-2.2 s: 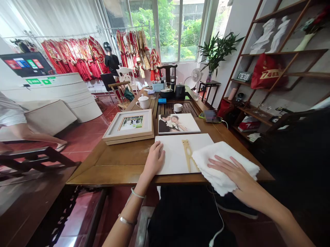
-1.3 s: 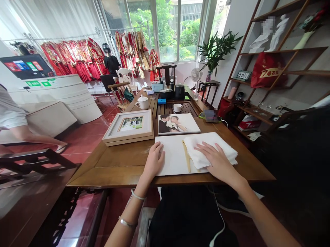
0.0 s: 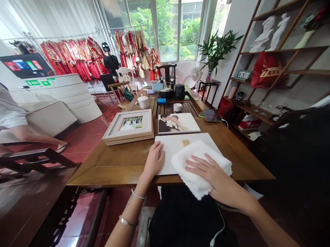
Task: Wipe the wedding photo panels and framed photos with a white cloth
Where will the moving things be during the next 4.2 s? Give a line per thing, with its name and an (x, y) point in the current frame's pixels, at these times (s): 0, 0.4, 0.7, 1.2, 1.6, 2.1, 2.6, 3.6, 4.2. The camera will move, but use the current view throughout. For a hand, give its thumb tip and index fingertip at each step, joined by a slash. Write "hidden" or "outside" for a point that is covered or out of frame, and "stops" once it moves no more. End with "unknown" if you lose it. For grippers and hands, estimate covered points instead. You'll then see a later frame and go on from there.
white cloth: (201, 168) (197, 152) (189, 142) (194, 172) (193, 149) (181, 155) (190, 156) (214, 159) (222, 152)
left hand: (163, 151)/(164, 145) (163, 151)/(165, 145) (163, 151)/(165, 145) (160, 151)/(162, 143) (160, 151)/(163, 143) (156, 149)/(159, 141) (157, 148)/(159, 141) (159, 147)/(159, 142) (164, 152)/(163, 150)
right hand: (215, 187)/(186, 171) (206, 167)/(184, 153) (188, 152)/(176, 141) (212, 190)/(181, 178) (201, 162)/(182, 151) (189, 172)/(168, 161) (201, 170)/(180, 159) (222, 176)/(201, 160) (225, 168)/(209, 150)

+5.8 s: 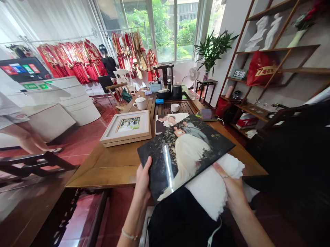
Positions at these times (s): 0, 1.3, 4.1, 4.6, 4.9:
white cloth: (216, 183) (238, 166) (222, 126) (206, 134) (215, 153)
dark wedding photo panel with white back: (183, 155) hidden (116, 165) stops
white close-up wedding photo panel: (174, 123) (174, 123) (191, 146) stops
right hand: (215, 162)/(221, 157) (243, 157)/(246, 154) (224, 135)/(224, 126) (209, 143)/(196, 133) (222, 166)/(201, 154)

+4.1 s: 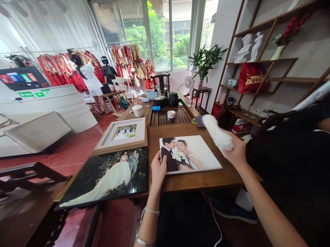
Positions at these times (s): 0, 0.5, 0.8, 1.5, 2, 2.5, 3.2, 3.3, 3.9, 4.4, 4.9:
white cloth: (217, 133) (203, 140) (212, 160) (197, 143) (206, 155) (188, 150) (193, 143) (191, 143) (195, 156) (182, 153) (202, 164)
left hand: (167, 155)/(165, 150) (166, 155)/(163, 148) (165, 155)/(163, 148) (165, 157)/(162, 149) (165, 157)/(163, 149) (165, 157)/(163, 149) (165, 157)/(165, 148) (164, 157)/(165, 148) (163, 158)/(167, 148) (160, 153)/(161, 146) (167, 156)/(166, 148)
right hand: (220, 142)/(218, 133) (206, 150)/(192, 140) (219, 173)/(198, 162) (201, 155)/(186, 146) (210, 169)/(192, 157) (195, 164)/(178, 154) (194, 154)/(182, 146) (191, 154)/(179, 146) (203, 168)/(184, 158) (185, 167)/(169, 157) (212, 180)/(189, 168)

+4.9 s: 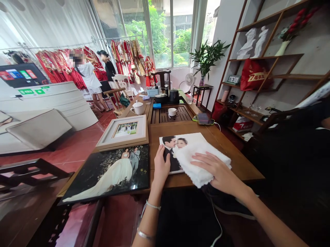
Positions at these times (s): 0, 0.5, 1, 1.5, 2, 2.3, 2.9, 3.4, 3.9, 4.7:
white cloth: (202, 161) (201, 136) (217, 167) (200, 135) (213, 164) (206, 147) (200, 150) (204, 151) (195, 147) (193, 137)
right hand: (212, 176)/(190, 164) (203, 146)/(190, 137) (221, 181)/(202, 168) (203, 145)/(190, 136) (217, 178)/(198, 166) (211, 160)/(194, 148) (205, 163)/(188, 150) (207, 163)/(191, 151) (199, 159)/(183, 149) (192, 147)/(183, 139)

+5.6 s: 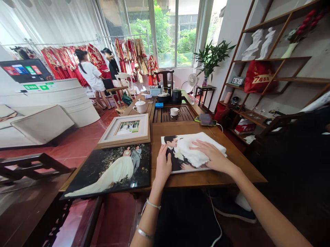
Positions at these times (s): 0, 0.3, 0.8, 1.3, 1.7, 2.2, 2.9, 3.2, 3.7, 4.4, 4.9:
white cloth: (201, 149) (195, 138) (202, 163) (191, 137) (198, 155) (201, 146) (196, 167) (196, 148) (187, 154) (204, 144) (199, 137)
left hand: (169, 153)/(170, 145) (169, 154)/(170, 145) (169, 154)/(170, 145) (169, 154)/(170, 145) (166, 154)/(169, 145) (166, 154)/(169, 145) (165, 149)/(166, 143) (166, 149)/(167, 143) (162, 149)/(164, 143) (172, 154)/(173, 149) (171, 154)/(172, 149)
right hand: (205, 161)/(189, 150) (194, 149)/(184, 139) (204, 180)/(189, 167) (180, 146)/(181, 138) (192, 171)/(184, 158) (194, 157)/(191, 146) (195, 185)/(181, 173) (189, 161)/(185, 150) (188, 172)/(172, 159) (199, 155)/(194, 144) (192, 148)/(190, 138)

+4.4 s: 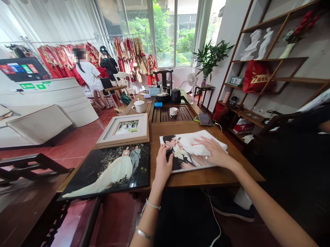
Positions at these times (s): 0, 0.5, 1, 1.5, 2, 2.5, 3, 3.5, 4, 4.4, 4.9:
white cloth: (203, 143) (198, 136) (209, 155) (197, 136) (207, 159) (193, 134) (205, 165) (192, 138) (196, 156) (198, 156) (186, 137)
right hand: (198, 155)/(193, 143) (191, 147)/(189, 137) (209, 169)/(196, 156) (191, 148)/(188, 137) (211, 176)/(194, 163) (190, 145)/(184, 135) (215, 185)/(192, 171) (189, 150)/(184, 138) (205, 171)/(185, 158) (208, 172)/(186, 159) (187, 151)/(178, 141)

